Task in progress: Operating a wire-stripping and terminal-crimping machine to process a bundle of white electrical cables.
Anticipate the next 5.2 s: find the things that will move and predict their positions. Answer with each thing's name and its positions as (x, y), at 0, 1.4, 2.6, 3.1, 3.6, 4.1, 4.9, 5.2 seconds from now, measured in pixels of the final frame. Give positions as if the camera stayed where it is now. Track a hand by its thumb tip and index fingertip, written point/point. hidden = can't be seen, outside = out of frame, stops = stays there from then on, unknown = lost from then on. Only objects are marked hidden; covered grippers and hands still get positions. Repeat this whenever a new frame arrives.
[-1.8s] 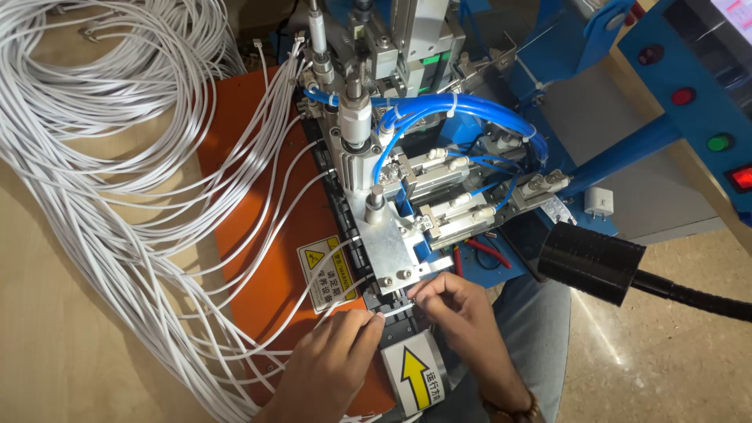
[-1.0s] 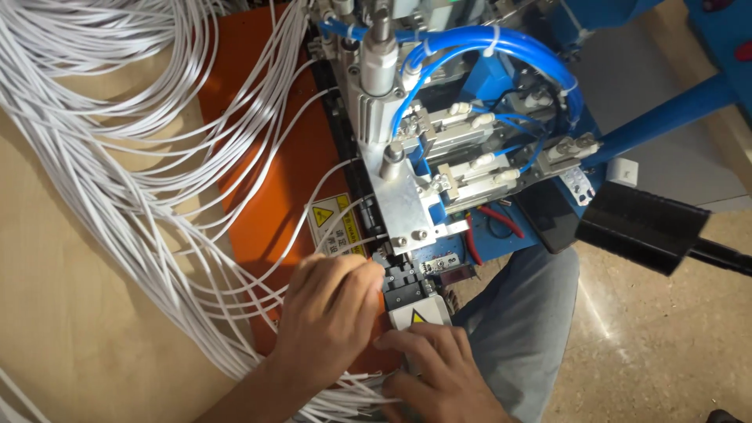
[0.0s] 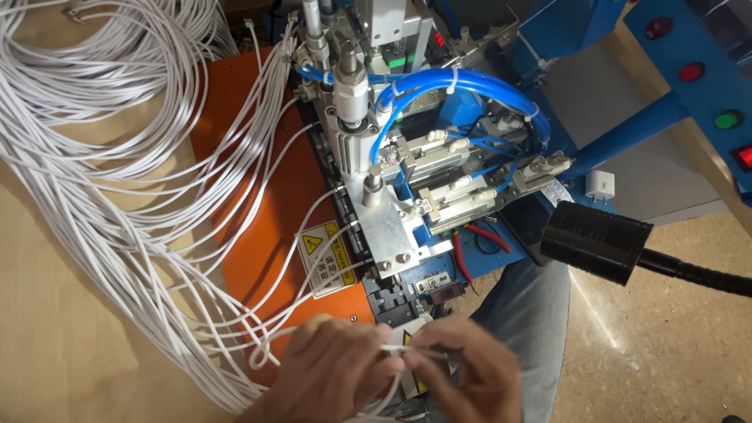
white cable: (391, 348) (411, 336) (402, 308) (391, 299) (390, 297) (388, 296) (347, 260) (347, 260)
white cable: hidden hidden hidden hidden hidden hidden (381, 390) (406, 345)
left hand: (397, 363)/(384, 333) (387, 367)/(409, 337) (373, 337)/(395, 305) (368, 329)/(382, 297) (370, 329)/(380, 296) (373, 329)/(381, 295) (370, 328)/(369, 315) (384, 368)/(394, 337)
right hand: (415, 357)/(417, 345) (432, 347)/(442, 329) (430, 305)/(425, 301) (426, 293)/(419, 294) (419, 294)/(415, 292) (418, 287)/(416, 293) (374, 387)/(382, 379) (428, 349)/(426, 344)

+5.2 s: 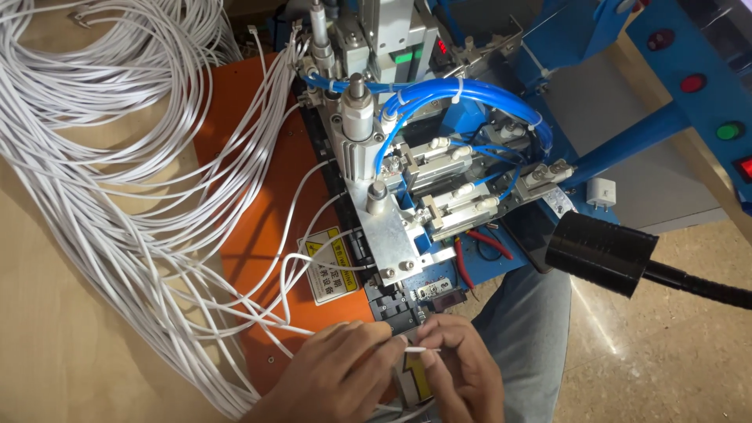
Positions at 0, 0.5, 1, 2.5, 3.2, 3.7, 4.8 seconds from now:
white cable: (408, 349) (412, 351) (413, 351) (408, 343) (408, 345) (392, 299) (393, 302)
left hand: (387, 372)/(396, 342) (390, 375)/(403, 343) (389, 376)/(405, 345) (387, 361)/(394, 343) (390, 365)/(400, 341) (369, 326)/(383, 299) (376, 336)/(383, 303)
right hand: (429, 352)/(428, 347) (427, 357)/(442, 335) (427, 360)/(421, 340) (414, 351)/(430, 359) (442, 349)/(429, 351) (423, 291)/(417, 288) (422, 297)/(418, 292)

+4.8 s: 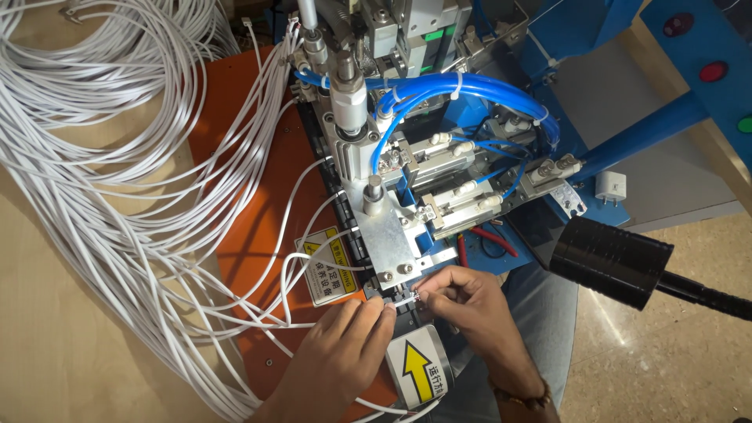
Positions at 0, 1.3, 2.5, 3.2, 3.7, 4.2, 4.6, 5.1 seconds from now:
white cable: (396, 304) (335, 239) stops
white cable: hidden (386, 404) (414, 355) (411, 344) (395, 300) (395, 302) (394, 301) (354, 284)
left hand: (378, 340)/(385, 306) (385, 358)/(387, 332) (391, 374)/(405, 353) (392, 362)/(399, 336) (375, 332)/(387, 303) (375, 339)/(389, 302) (377, 338)/(388, 303) (351, 294)/(343, 290)
right hand: (426, 298)/(422, 292) (385, 402)/(407, 391) (430, 362)/(440, 340) (444, 348)/(432, 345) (423, 293)/(420, 290) (423, 292)/(419, 292) (420, 290)/(419, 290) outside/(373, 417)

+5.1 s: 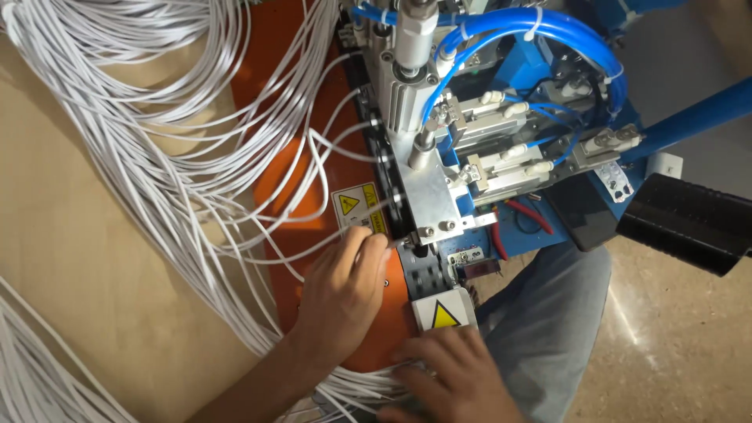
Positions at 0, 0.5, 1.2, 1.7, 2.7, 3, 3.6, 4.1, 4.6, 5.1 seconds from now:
white cable: (390, 246) (390, 185) stops
white cable: hidden (407, 363) (463, 319) (461, 301) (454, 283) (449, 283) (452, 321) (455, 291) (439, 266) (436, 269)
left hand: (388, 254)/(382, 249) (437, 311)/(445, 293) (438, 333)/(459, 312) (447, 310)/(457, 293) (421, 301)/(451, 268) (418, 298)/(437, 274) (420, 329)/(440, 305) (425, 315)/(442, 282) (417, 304)/(429, 270) (417, 305)/(426, 271)
right hand: (386, 406)/(402, 373) (415, 375)/(409, 354) (466, 326)/(488, 307) (464, 311)/(473, 307) (483, 295)/(474, 287) (482, 290)/(477, 294) (480, 338)/(477, 332) (486, 296)/(485, 292) (465, 263)/(460, 261) (463, 273)/(456, 266)

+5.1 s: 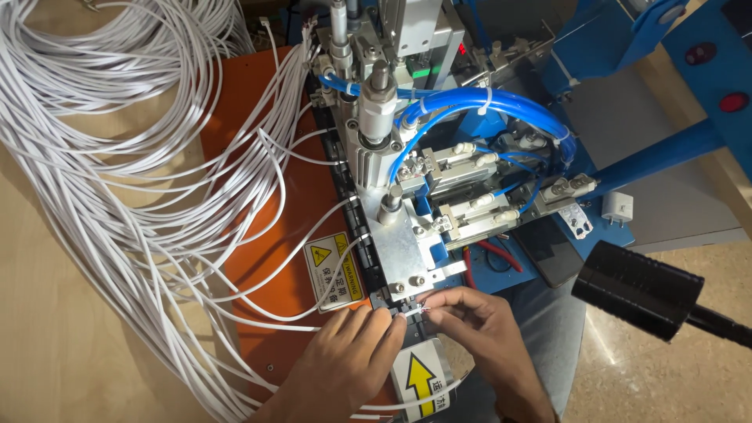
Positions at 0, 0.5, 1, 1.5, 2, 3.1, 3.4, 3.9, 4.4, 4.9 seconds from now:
white cable: (405, 314) (405, 315) (398, 311) (359, 281) stops
white cable: hidden hidden (411, 396) (420, 393) (430, 358) (415, 353) (414, 356) (415, 360) (417, 347) (408, 312)
left hand: (389, 351)/(396, 316) (388, 352)/(394, 318) (381, 337)/(389, 315) (409, 393)/(403, 345) (385, 369)/(415, 352) (394, 363)/(406, 354) (394, 369)/(410, 355) (399, 372)/(404, 359) (393, 358)/(403, 344) (383, 342)/(400, 319)
right hand: (434, 313)/(427, 306) (429, 304)/(426, 303) (453, 327)/(468, 341) (435, 401)/(443, 389) (441, 371)/(450, 363) (437, 363)/(454, 351) (434, 359)/(443, 344) (433, 360)/(441, 348) (455, 356)/(445, 354) (431, 304)/(431, 300)

